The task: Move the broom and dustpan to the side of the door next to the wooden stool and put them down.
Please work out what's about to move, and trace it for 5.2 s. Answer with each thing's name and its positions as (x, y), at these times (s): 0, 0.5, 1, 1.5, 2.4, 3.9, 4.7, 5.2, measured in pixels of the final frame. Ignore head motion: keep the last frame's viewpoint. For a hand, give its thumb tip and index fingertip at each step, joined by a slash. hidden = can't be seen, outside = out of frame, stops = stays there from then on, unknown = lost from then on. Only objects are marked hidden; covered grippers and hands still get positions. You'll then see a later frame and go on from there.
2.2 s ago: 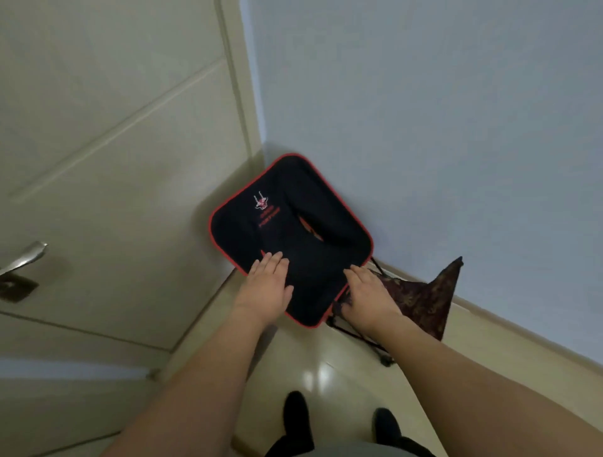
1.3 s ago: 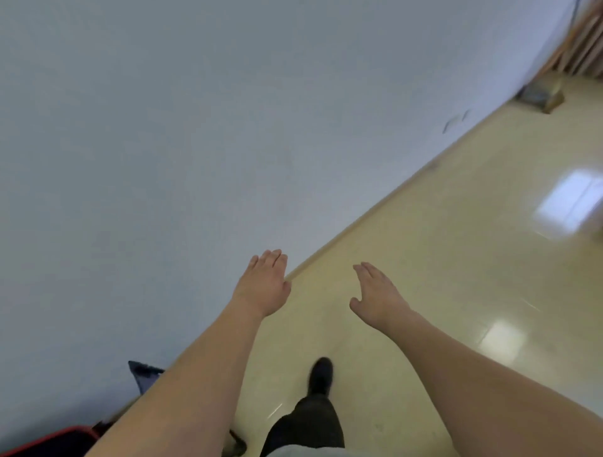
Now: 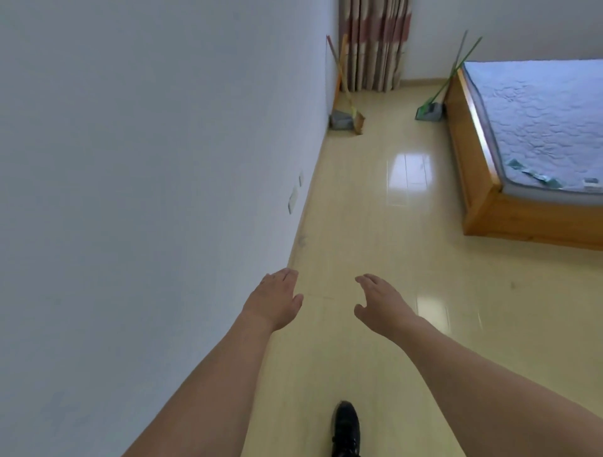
straw broom with red-tipped yellow handle: (347, 91) (347, 91) (347, 91) (347, 91) (347, 91) (347, 91) (354, 94) (364, 84)
metal dustpan with wooden handle: (340, 117) (340, 117) (340, 117) (340, 117) (340, 117) (340, 117) (347, 119) (352, 110)
left hand: (302, 289)/(297, 266) (358, 178)/(352, 169) (397, 100)/(393, 96) (403, 54)/(399, 52) (403, 28)/(399, 31) (340, 38)/(341, 41) (352, 44)/(352, 45) (368, 29)/(366, 29)
right hand: (357, 303)/(357, 276) (402, 183)/(402, 169) (430, 105)/(430, 97) (432, 57)/(431, 51) (422, 22)/(420, 20) (347, 29)/(344, 33) (350, 40)/(345, 44) (357, 27)/(356, 29)

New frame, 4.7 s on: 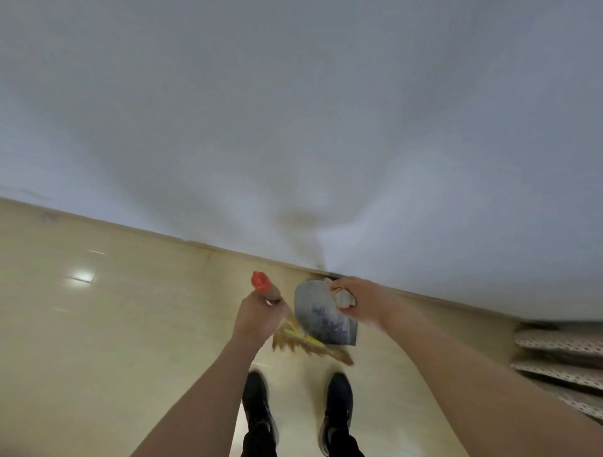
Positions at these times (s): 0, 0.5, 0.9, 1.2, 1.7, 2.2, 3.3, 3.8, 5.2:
straw broom with red-tipped yellow handle: (287, 322) (217, 351) (21, 384) outside outside outside outside outside outside
metal dustpan with wooden handle: (325, 313) (300, 321) (190, 328) (99, 322) (25, 293) outside outside outside outside
left hand: (283, 305)/(283, 305) (118, 366)/(121, 353) outside outside outside outside outside outside outside
right hand: (337, 307)/(329, 285) (196, 316)/(203, 311) outside outside outside outside outside outside outside

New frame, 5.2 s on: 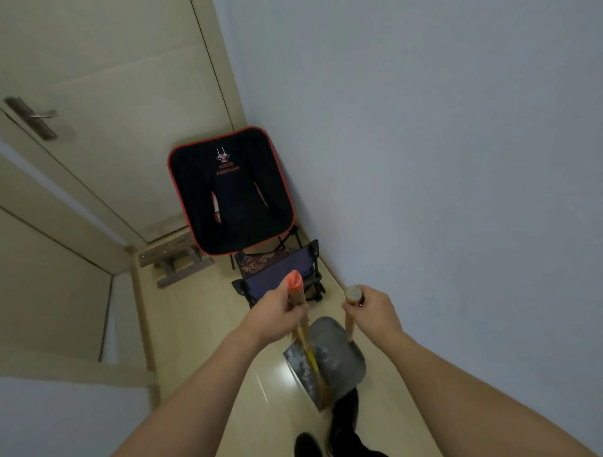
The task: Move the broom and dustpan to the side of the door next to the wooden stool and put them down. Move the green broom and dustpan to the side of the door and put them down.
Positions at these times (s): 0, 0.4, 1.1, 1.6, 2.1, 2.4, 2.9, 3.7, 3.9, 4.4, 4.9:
straw broom with red-tipped yellow handle: (307, 347) (297, 286) (305, 255) (338, 253) (364, 254) (358, 257) (363, 267) hidden hidden hidden hidden
metal dustpan with wooden handle: (334, 356) (324, 340) (333, 327) (339, 334) (339, 336) (339, 336) (339, 336) hidden hidden hidden hidden
left hand: (307, 305)/(304, 298) (295, 266)/(285, 272) (303, 245)/(299, 249) (364, 235)/(358, 236) (389, 234)/(382, 230) (382, 233)/(375, 230) (438, 314)/(444, 304) unknown
right hand: (343, 305)/(348, 301) (326, 275)/(327, 273) (333, 257)/(332, 256) (360, 283)/(365, 276) (386, 276)/(397, 270) (394, 277)/(412, 269) (457, 369)/(487, 367) unknown

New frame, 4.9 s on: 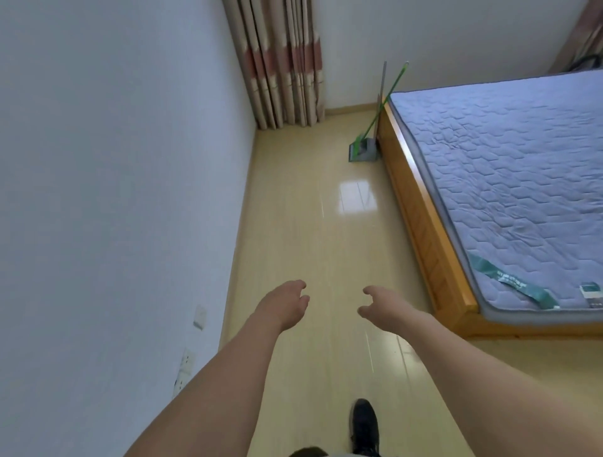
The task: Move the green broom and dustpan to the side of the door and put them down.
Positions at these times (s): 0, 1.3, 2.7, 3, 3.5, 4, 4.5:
green plastic broom: (377, 115) (377, 115) (377, 115) (381, 122) (358, 120) (344, 111) (322, 114)
grey plastic dustpan with steel handle: (366, 149) (366, 149) (366, 149) (366, 149) (366, 148) (360, 139) (335, 139)
left hand: (306, 294)/(302, 281) (352, 72)/(348, 77) (411, 61)/(411, 64) (403, 65)/(402, 68) (370, 62)/(369, 64) (348, 48)/(346, 50) (327, 46)/(324, 51)
right hand: (361, 307)/(366, 287) (385, 77)/(387, 79) (416, 70)/(416, 75) (414, 71)/(415, 77) (383, 65)/(384, 67) (362, 49)/(362, 52) (332, 47)/(332, 50)

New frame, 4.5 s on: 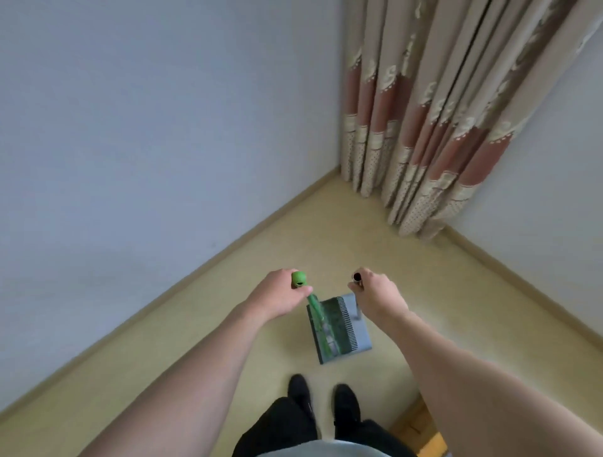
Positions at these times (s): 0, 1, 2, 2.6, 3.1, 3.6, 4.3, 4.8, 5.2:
green plastic broom: (316, 306) outside outside outside hidden hidden hidden hidden outside
grey plastic dustpan with steel handle: (344, 326) outside outside outside outside outside outside outside outside
left hand: (312, 288)/(304, 285) outside outside unknown
right hand: (353, 281)/(358, 282) outside outside unknown

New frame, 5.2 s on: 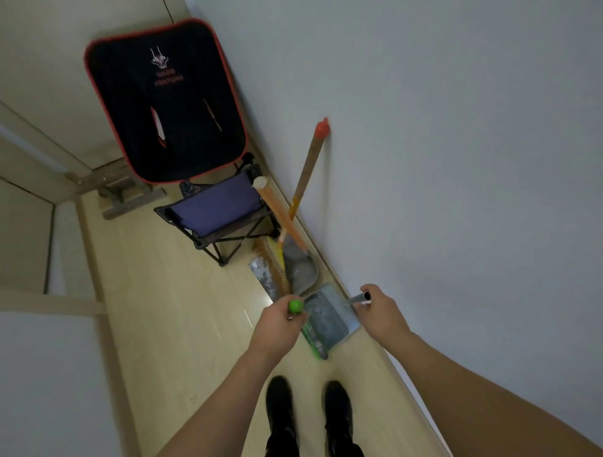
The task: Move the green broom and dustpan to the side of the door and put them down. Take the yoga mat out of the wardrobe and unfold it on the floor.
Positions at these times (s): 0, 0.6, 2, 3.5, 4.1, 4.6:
green plastic broom: (304, 323) (348, 296) outside hidden hidden hidden
left hand: (305, 312)/(303, 303) (381, 259)/(372, 259) outside unknown
right hand: (359, 302)/(360, 290) (400, 323)/(398, 314) outside unknown

